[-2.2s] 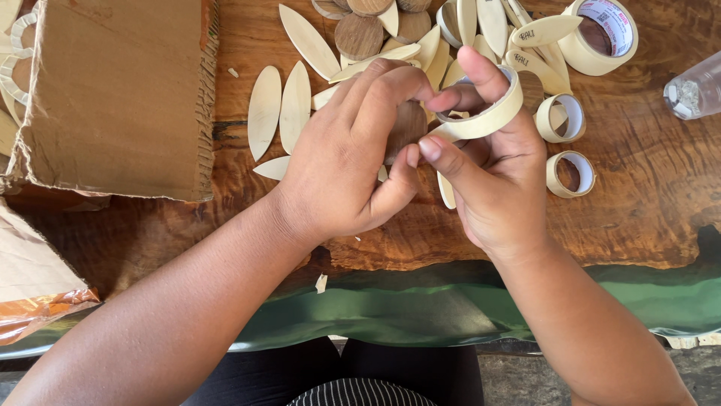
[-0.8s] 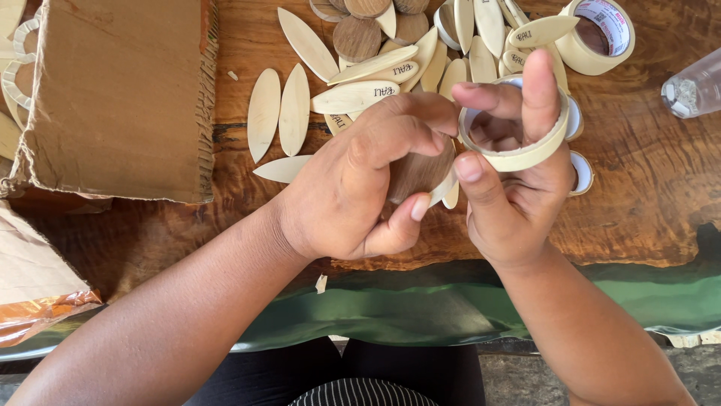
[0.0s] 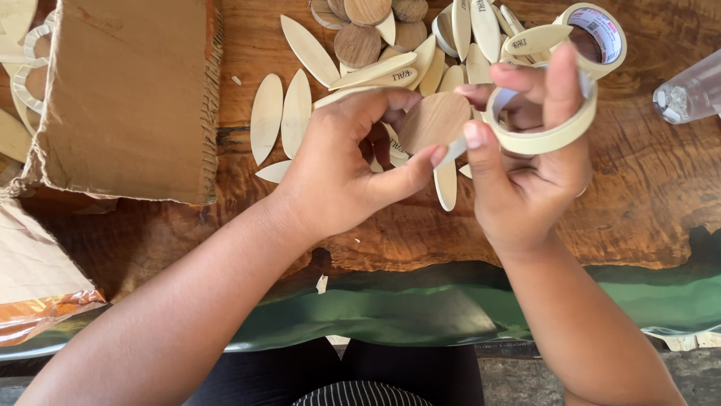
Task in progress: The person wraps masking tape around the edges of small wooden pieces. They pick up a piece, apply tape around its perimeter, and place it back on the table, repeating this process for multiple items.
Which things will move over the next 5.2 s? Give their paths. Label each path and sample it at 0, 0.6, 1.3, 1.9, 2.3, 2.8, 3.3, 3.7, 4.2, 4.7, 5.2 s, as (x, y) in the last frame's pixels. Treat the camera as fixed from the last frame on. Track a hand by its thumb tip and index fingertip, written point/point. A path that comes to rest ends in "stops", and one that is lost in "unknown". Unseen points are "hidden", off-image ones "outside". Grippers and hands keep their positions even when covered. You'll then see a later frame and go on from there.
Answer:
round brown wooden disc: (435, 124) (426, 121) (409, 108) (410, 110) (411, 110) (412, 108) (413, 109) (403, 102) (403, 121) (406, 127) (405, 127)
thin masking tape roll: (542, 109) (509, 108) (500, 98) (510, 105) (504, 98) (505, 97) (499, 95) (481, 100) (478, 107) (491, 103) (486, 105)
left hand: (439, 155)/(423, 119) (439, 167)/(426, 90) (424, 149)/(403, 80) (429, 148)/(401, 90) (429, 150)/(403, 79) (429, 149)/(402, 78) (427, 148)/(405, 75) (423, 137)/(401, 71) (419, 150)/(404, 87) (422, 161)/(412, 91) (420, 163)/(416, 90)
right hand: (478, 125)/(564, 57) (502, 135)/(517, 49) (452, 115)/(512, 41) (452, 120)/(526, 55) (451, 116)/(521, 48) (451, 114)/(520, 43) (446, 115)/(511, 42) (431, 123)/(481, 52) (453, 138)/(471, 54) (446, 129)/(486, 51) (442, 131)/(480, 52)

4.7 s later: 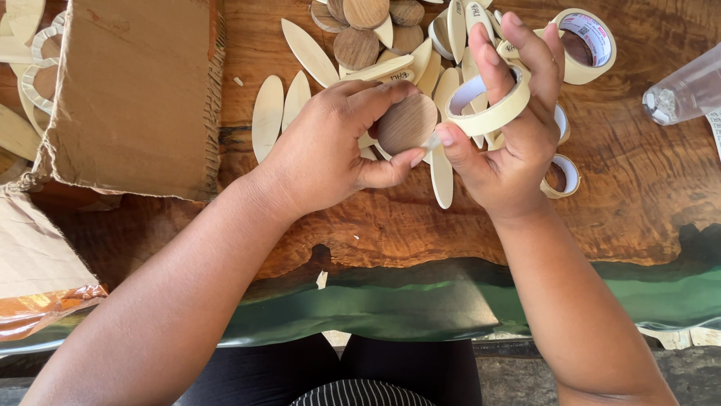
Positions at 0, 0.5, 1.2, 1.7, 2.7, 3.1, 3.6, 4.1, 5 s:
round brown wooden disc: (407, 124) (406, 125) (403, 122) (394, 113) (405, 129) (404, 130) (404, 130) (403, 122) (406, 124)
thin masking tape roll: (488, 100) (483, 102) (474, 98) (459, 100) (483, 90) (480, 90) (476, 90) (463, 91) (482, 90)
left hand: (422, 158)/(412, 90) (420, 159)/(416, 89) (412, 153)/(416, 84) (417, 142)/(417, 83) (424, 164)/(432, 100) (421, 164)/(435, 100) (417, 165)/(436, 94) (423, 146)/(431, 94) (420, 162)/(426, 97)
right hand: (445, 126)/(484, 51) (441, 127)/(477, 52) (432, 122)/(464, 54) (450, 133)/(454, 58) (448, 119)/(466, 49) (444, 117)/(461, 51) (439, 115)/(460, 51) (418, 117)/(443, 54) (447, 117)/(472, 48)

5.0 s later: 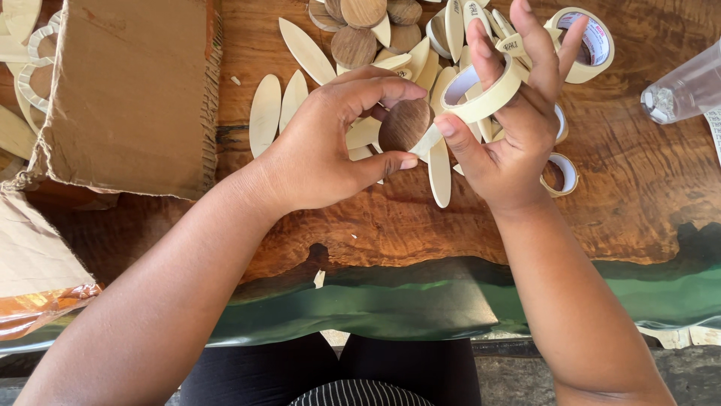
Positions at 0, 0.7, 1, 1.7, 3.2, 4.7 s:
thin masking tape roll: (480, 89) (474, 89) (470, 88) (446, 97) (483, 87) (456, 90)
left hand: (418, 161)/(424, 97) (416, 162)/(427, 96) (412, 161)/(429, 94) (414, 151)/(417, 97) (413, 154)/(385, 99) (413, 146)/(393, 93)
right hand: (445, 117)/(469, 48) (438, 115)/(462, 46) (433, 117)/(459, 44) (406, 119)/(430, 59) (443, 108)/(467, 46) (414, 115)/(435, 63)

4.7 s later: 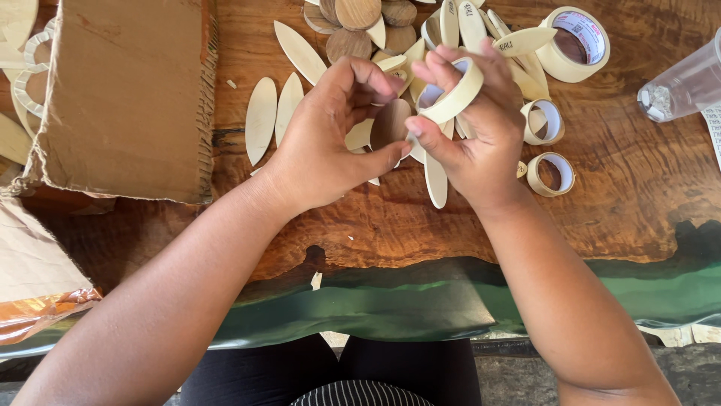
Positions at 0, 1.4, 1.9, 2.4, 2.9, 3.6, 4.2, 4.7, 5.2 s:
thin masking tape roll: (449, 91) (473, 98) (472, 93) (470, 94) (475, 95) (471, 94) (457, 103) (473, 108) (475, 102)
left hand: (408, 148)/(387, 95) (395, 152)/(398, 89) (393, 158)/(403, 97) (394, 159)/(405, 100) (397, 164)/(409, 105) (396, 163)/(412, 103) (408, 151)/(401, 88) (405, 161)/(411, 97) (403, 168)/(414, 106)
right hand: (408, 117)/(428, 65) (430, 117)/(461, 54) (427, 120)/(459, 49) (425, 120)/(457, 50) (432, 118)/(463, 52) (426, 116)/(458, 51) (409, 122)/(441, 61) (441, 138)/(455, 64) (437, 128)/(460, 60)

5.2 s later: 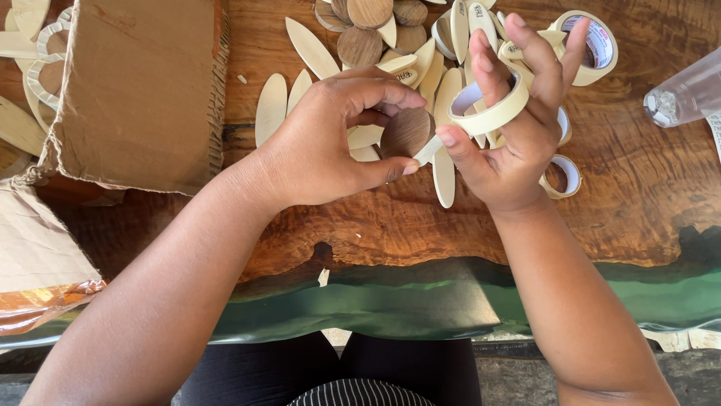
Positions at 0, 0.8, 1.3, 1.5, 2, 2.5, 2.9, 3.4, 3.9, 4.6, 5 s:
round brown wooden disc: (407, 134) (405, 137) (403, 134) (402, 136) (392, 135) (398, 129) (392, 127) (403, 133) stops
thin masking tape roll: (488, 101) (483, 102) (473, 100) (464, 105) (450, 111) (459, 106) (449, 107) (474, 102) (492, 99) (499, 98) (492, 97)
left hand: (413, 167)/(425, 104) (411, 170)/(424, 110) (405, 164)/(427, 110) (404, 164)/(430, 109) (409, 161)/(418, 113) (416, 157)/(408, 99) (403, 155)/(407, 102) (411, 167)/(427, 106) (416, 174)/(423, 117) (422, 171)/(414, 122) (418, 173)/(413, 122)
right hand: (449, 127)/(474, 60) (443, 128)/(465, 61) (431, 124)/(450, 62) (420, 126)/(439, 65) (404, 138)/(426, 73) (414, 126)/(438, 65) (441, 135)/(425, 69) (441, 124)/(452, 56) (456, 126)/(474, 53) (430, 143)/(497, 48) (427, 136)/(486, 46)

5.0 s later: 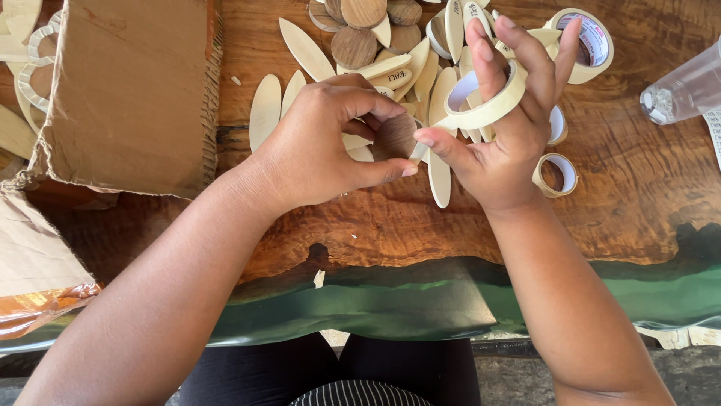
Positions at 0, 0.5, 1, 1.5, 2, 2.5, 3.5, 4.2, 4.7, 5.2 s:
round brown wooden disc: (395, 138) (394, 134) (396, 131) (394, 133) (397, 137) (396, 138) (393, 126) (381, 112) (353, 102) (368, 112)
thin masking tape roll: (484, 96) (472, 98) (457, 99) (472, 107) (468, 100) (461, 101) (453, 95) (434, 101) (411, 100) hidden
left hand: (412, 173)/(406, 122) (406, 165)/(419, 106) (413, 164)/(419, 103) (409, 161)/(416, 102) (409, 167)/(420, 109) (409, 166)/(422, 112) (401, 157)/(402, 59) (400, 123)/(400, 86) (367, 113)/(377, 88) (385, 135)/(380, 116)
right hand: (421, 136)/(478, 45) (408, 138)/(462, 49) (416, 140)/(437, 54) (434, 135)/(456, 64) (432, 130)/(445, 57) (429, 128)/(437, 53) (413, 118)/(417, 81) (420, 117)/(406, 87) (448, 103)/(449, 108) (397, 137)/(395, 120)

